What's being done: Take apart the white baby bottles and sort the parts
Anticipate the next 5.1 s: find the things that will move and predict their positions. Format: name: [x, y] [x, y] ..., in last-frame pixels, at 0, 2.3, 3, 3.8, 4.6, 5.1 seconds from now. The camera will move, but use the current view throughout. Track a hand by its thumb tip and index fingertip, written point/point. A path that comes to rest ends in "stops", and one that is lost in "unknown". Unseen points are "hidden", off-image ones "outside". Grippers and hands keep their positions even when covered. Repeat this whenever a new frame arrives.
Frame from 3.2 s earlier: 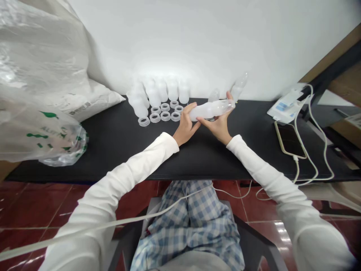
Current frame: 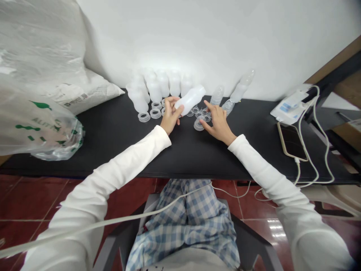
white baby bottle body: [190, 100] [125, 93] stops
clear bottle cap: [203, 120] [205, 119] [209, 116] [201, 120] [200, 119] [198, 113]
white screw ring: [199, 125] [199, 122] [203, 116] [194, 118] [190, 117] [185, 114]
clear silicone nipple: hidden hidden hidden hidden [194, 118] [187, 113]
left hand: [183, 106]/[178, 100] [144, 105]/[138, 95] [202, 118]/[200, 121] [198, 107]/[187, 120] [188, 107]/[186, 116] [182, 107]/[183, 111]
right hand: [199, 121]/[202, 102] [198, 119]/[199, 115] [208, 107]/[207, 114] [190, 124]/[194, 119] [203, 124]/[194, 129] [200, 120]/[197, 112]

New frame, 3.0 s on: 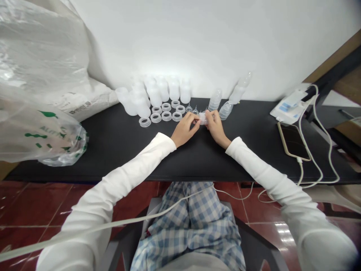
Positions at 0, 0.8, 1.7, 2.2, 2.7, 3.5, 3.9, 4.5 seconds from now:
clear bottle cap: [208, 118] [200, 122] [199, 122] [197, 116] [244, 102] [227, 106] hidden hidden
white screw ring: [202, 118] [193, 120] [189, 120] [185, 117] [184, 119] [188, 119] [195, 121] [199, 120]
clear silicone nipple: hidden hidden [193, 120] [186, 117] [187, 119] [192, 120] [200, 121] [202, 120]
left hand: [201, 121]/[199, 123] [197, 110]/[187, 123] [188, 111]/[186, 119] [181, 110]/[183, 114] [181, 111]/[182, 115] [187, 111]/[186, 118] [197, 121]/[194, 122] [202, 128]/[199, 115]
right hand: [206, 110]/[207, 117] [190, 127]/[193, 121] [202, 126]/[194, 132] [200, 123]/[196, 115] [239, 97]/[248, 87] [215, 112]/[214, 107] [200, 126]/[199, 119] [202, 127]/[203, 125]

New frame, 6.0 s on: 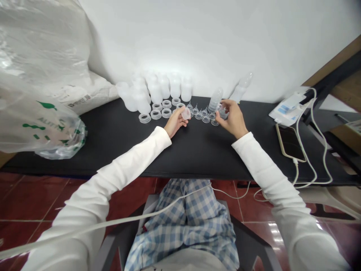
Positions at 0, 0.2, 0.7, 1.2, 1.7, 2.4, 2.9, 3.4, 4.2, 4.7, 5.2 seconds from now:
clear silicone nipple: [222, 111] [214, 115] [205, 123] stops
white baby bottle body: [238, 93] [238, 93] [238, 93] [238, 93] [238, 93] [246, 94] [247, 92] [239, 97] [163, 213] [166, 217] [69, 181]
clear bottle cap: [248, 78] [248, 78] [248, 78] [248, 78] [248, 78] [256, 79] [253, 77] [263, 105] hidden hidden [114, 157]
white screw ring: [244, 84] [244, 84] [244, 84] [244, 84] [244, 84] [252, 85] [251, 83] [253, 101] hidden hidden [99, 165]
left hand: [187, 105]/[187, 113] [189, 112]/[182, 109] [187, 123]/[185, 118] [184, 120]/[181, 118] [182, 118]/[180, 113] [182, 116]/[182, 113] [182, 115]/[183, 113] [188, 121]/[190, 105] [153, 153]/[154, 156] [157, 228]/[170, 207] [91, 177]/[102, 152]
right hand: [215, 113]/[218, 104] [210, 118]/[211, 112] [206, 125]/[205, 122] [224, 107]/[222, 103] [237, 99]/[245, 88] [241, 98]/[248, 89] [239, 101]/[254, 88] [217, 99]/[220, 88] [176, 231]/[163, 222] [184, 225]/[166, 215] [197, 156]/[182, 157]

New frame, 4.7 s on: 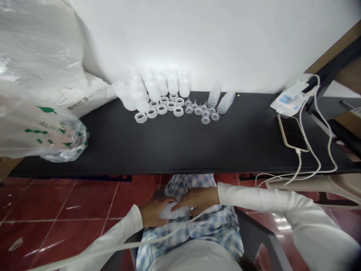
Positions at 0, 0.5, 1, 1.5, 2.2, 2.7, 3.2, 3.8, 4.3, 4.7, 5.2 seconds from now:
white baby bottle body: [171, 212] [74, 182] [189, 108] [176, 106] [156, 96] [157, 96] [169, 101] [180, 110] [178, 111] [179, 113] [170, 91]
clear bottle cap: hidden [117, 157] [210, 107] [201, 102] [247, 86] [235, 88] [232, 93] stops
white screw ring: hidden [102, 165] [202, 108] [189, 103] [165, 86] [164, 86] [183, 94] [197, 110] [194, 112] [197, 113] [213, 101]
clear silicone nipple: hidden hidden hidden [196, 103] [172, 81] [169, 81] [190, 92] [203, 112] [202, 113] [202, 113] [216, 102]
left hand: [163, 222]/[175, 203] [96, 177]/[105, 153] [191, 117]/[188, 100] [169, 92]/[171, 104] [140, 89]/[153, 96] [141, 90]/[154, 98] [158, 91]/[165, 101] [177, 108]/[178, 103] [169, 96]/[177, 108] [172, 107]/[175, 104] [158, 90]/[166, 93]
right hand: [189, 218]/[171, 210] [197, 152]/[184, 154] [204, 89]/[201, 104] [194, 111]/[196, 104] [251, 82]/[249, 75] [229, 90]/[235, 83] [226, 93]/[231, 85] [192, 116]/[192, 106] [192, 120]/[185, 114] [193, 113]/[196, 111] [204, 105]/[209, 96]

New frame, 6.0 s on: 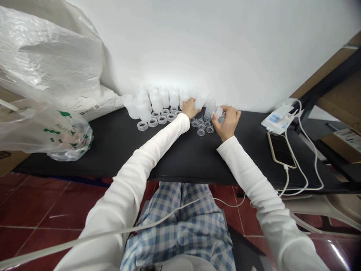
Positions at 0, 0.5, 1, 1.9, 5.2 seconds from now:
white screw ring: [218, 112] [217, 113] [202, 123] [195, 132] [164, 126]
clear silicone nipple: [221, 115] [220, 117] [211, 123] [196, 131] hidden
left hand: [199, 110]/[195, 101] [199, 110]/[194, 106] [197, 121]/[200, 118] [193, 123]/[194, 136] unknown
right hand: [212, 114]/[216, 109] [211, 114]/[215, 110] [201, 120]/[201, 124] [193, 128]/[198, 131] unknown

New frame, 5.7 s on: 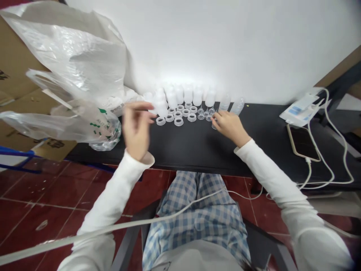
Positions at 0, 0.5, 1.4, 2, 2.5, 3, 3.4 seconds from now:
white screw ring: [179, 122] [187, 124] [190, 115] [199, 118] [202, 116] stops
left hand: [161, 115]/[159, 110] [187, 127]/[187, 120] [186, 106]/[191, 110] [198, 111]/[198, 112] [203, 114]/[197, 112] [207, 114]/[202, 114] [205, 118]/[202, 116]
right hand: [213, 117]/[214, 117] [213, 127]/[212, 125] [201, 117]/[197, 115] [202, 116]/[200, 114] [203, 116]/[203, 113] [205, 116]/[203, 113] [201, 117]/[203, 116]

